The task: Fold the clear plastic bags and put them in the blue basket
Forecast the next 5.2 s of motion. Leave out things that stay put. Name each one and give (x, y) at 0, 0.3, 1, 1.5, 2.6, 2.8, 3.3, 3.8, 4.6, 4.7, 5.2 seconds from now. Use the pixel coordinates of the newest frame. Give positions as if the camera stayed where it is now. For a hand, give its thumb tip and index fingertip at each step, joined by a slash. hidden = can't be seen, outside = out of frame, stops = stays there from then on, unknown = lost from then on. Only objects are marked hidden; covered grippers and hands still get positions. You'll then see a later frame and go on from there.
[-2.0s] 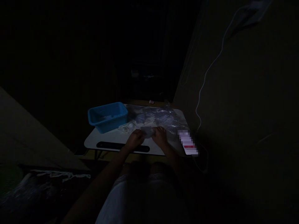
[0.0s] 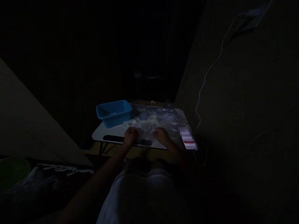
clear plastic bag: (146, 130) (146, 129) (144, 132) (149, 135) (151, 135) (151, 136) (152, 136) (149, 134) (157, 137) stops
left hand: (136, 128)/(134, 128) (134, 129)/(132, 130) (130, 130)/(128, 127) (144, 138)/(146, 133) (153, 143)/(147, 140) (153, 143)/(147, 143) (152, 141)/(153, 135) (155, 144)/(151, 136) (152, 137)/(152, 133) (152, 137)/(152, 132) (152, 136)/(151, 130)
right hand: (153, 133)/(153, 134) (157, 126)/(156, 129) (156, 138)/(156, 131) (159, 136)/(162, 129) (160, 138)/(158, 134) (157, 140)/(156, 134) (159, 138)/(156, 133) (154, 132)/(150, 129) (174, 132)/(169, 132) (173, 134)/(166, 132) (163, 134)/(161, 125)

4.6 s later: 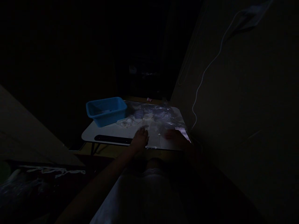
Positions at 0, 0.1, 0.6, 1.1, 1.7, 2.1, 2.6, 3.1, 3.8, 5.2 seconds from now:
left hand: (148, 137)/(148, 132) (148, 137)/(147, 131) (147, 135)/(146, 129) (148, 136)/(153, 127) (149, 136)/(152, 136) (152, 139)/(156, 132) (148, 140)/(154, 136) (149, 138)/(151, 135) (145, 135)/(147, 132) (149, 139)/(149, 131)
right hand: (170, 131)/(165, 130) (169, 133)/(162, 131) (159, 133)/(157, 124) (158, 137)/(152, 128) (161, 135)/(156, 128) (159, 132)/(156, 126) (156, 130)/(153, 128) (156, 132)/(155, 127) (156, 135)/(151, 134) (157, 132)/(152, 131)

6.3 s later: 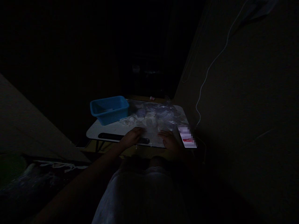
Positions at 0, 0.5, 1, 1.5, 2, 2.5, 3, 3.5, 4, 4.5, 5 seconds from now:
left hand: (140, 135)/(146, 132) (140, 138)/(143, 135) (142, 134)/(145, 131) (147, 134)/(149, 130) (146, 135)/(149, 131) (146, 135)/(149, 131) (146, 133)/(149, 129) (132, 147)/(140, 136) (138, 134)/(141, 136) (137, 129)/(137, 134) (138, 131)/(138, 129)
right hand: (165, 140)/(156, 136) (156, 135)/(149, 133) (154, 133)/(146, 131) (163, 135)/(155, 132) (160, 149)/(154, 139) (158, 149)/(153, 144) (155, 139)/(153, 139) (156, 135)/(155, 135) (157, 133)/(156, 132) (157, 127)/(158, 131) (158, 131)/(157, 126)

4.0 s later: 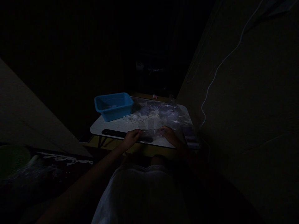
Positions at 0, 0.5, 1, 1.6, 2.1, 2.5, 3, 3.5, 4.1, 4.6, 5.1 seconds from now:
left hand: (141, 132)/(144, 134) (140, 126)/(140, 132) (141, 129)/(141, 127) (138, 130)/(138, 126) (149, 141)/(152, 136) (154, 144)/(154, 136) (149, 133)/(149, 127) (150, 134)/(146, 125) (149, 134)/(145, 125) unknown
right hand: (160, 132)/(160, 131) (160, 126)/(161, 130) (161, 130)/(160, 125) (159, 131)/(159, 125) (161, 131)/(161, 122) (155, 137)/(154, 130) (153, 138)/(155, 130) (157, 139)/(160, 130) (152, 133)/(155, 127) (150, 131)/(151, 125) (154, 130)/(159, 123)

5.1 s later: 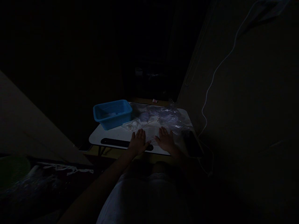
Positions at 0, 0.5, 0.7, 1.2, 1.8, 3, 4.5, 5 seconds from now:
left hand: (149, 140)/(144, 132) (151, 135)/(153, 129) (153, 136)/(153, 129) (149, 134)/(147, 127) (149, 135)/(147, 127) (149, 134)/(147, 128) (147, 148)/(152, 141) (145, 151)/(150, 146)
right hand: (155, 136)/(159, 129) (155, 135)/(158, 129) (155, 135)/(158, 129) (156, 135)/(159, 128) (150, 135)/(153, 128) (152, 138)/(154, 130) (155, 140)/(156, 132) (158, 139)/(158, 131)

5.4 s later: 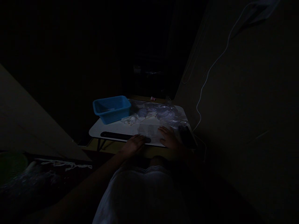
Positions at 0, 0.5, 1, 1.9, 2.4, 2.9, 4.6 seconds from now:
clear plastic bag: (149, 132) (150, 132) (149, 133) (149, 136) (161, 136) (157, 132) (151, 132)
left hand: (142, 144)/(146, 142) (142, 145)/(147, 141) (144, 144)/(146, 142) (144, 133)/(147, 132) (148, 122)/(156, 133) (149, 129)/(150, 130) unknown
right hand: (160, 139)/(157, 130) (155, 147)/(153, 140) (151, 144)/(150, 140) (156, 138)/(155, 140) (163, 131)/(165, 134) unknown

